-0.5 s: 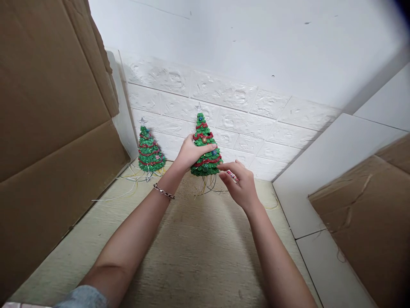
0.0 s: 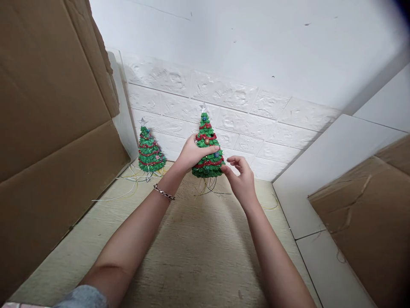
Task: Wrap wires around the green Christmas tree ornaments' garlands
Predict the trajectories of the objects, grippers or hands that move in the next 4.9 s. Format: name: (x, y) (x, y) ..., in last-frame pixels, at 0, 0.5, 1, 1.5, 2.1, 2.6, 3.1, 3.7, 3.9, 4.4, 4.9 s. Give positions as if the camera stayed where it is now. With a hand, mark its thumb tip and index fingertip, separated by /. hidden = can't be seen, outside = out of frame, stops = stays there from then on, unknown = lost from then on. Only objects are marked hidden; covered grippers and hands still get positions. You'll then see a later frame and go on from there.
small green Christmas tree with red garland: (208, 151) (210, 148) (210, 148) (201, 154) (202, 154) (198, 153) (200, 159) (215, 178) (214, 179) (212, 191) (211, 182)
thin yellow wire: (273, 207) (273, 207) (273, 207) (273, 207) (273, 207) (251, 206) (249, 192) (232, 161) (232, 159) (240, 162) (224, 169)
left hand: (221, 147)/(209, 140) (213, 142)/(204, 125) (207, 147)/(210, 128) (211, 135)/(205, 138) (210, 136)/(202, 137) (207, 136)/(197, 137) (213, 146)/(208, 145) (228, 161)/(230, 161) (229, 166)/(231, 165) (231, 185)/(234, 180) (229, 173)/(226, 169)
right hand: (221, 165)/(225, 162) (221, 170)/(217, 163) (227, 171)/(224, 165) (213, 177)/(227, 170) (247, 168)/(247, 171) (250, 207)/(249, 201) (247, 189)/(252, 191) (229, 162)/(230, 165) (238, 156)/(230, 160) (242, 155)/(240, 159) (291, 151)/(286, 152)

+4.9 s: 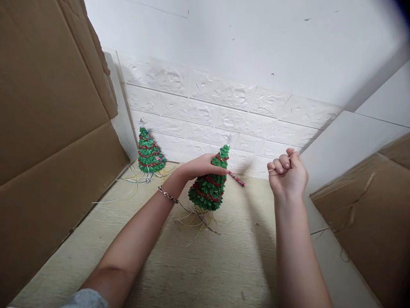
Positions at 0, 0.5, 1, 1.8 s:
small green Christmas tree with red garland: (211, 182) (194, 155) (198, 156) (198, 156)
thin yellow wire: (224, 169) (208, 177) (206, 174) (203, 175)
left hand: (229, 173)/(227, 169) (207, 142)/(200, 141) (209, 141)/(202, 140) (210, 143)/(202, 142)
right hand: (292, 149)/(287, 151) (211, 175)/(210, 182) (209, 174)/(210, 181) (206, 177)/(206, 184)

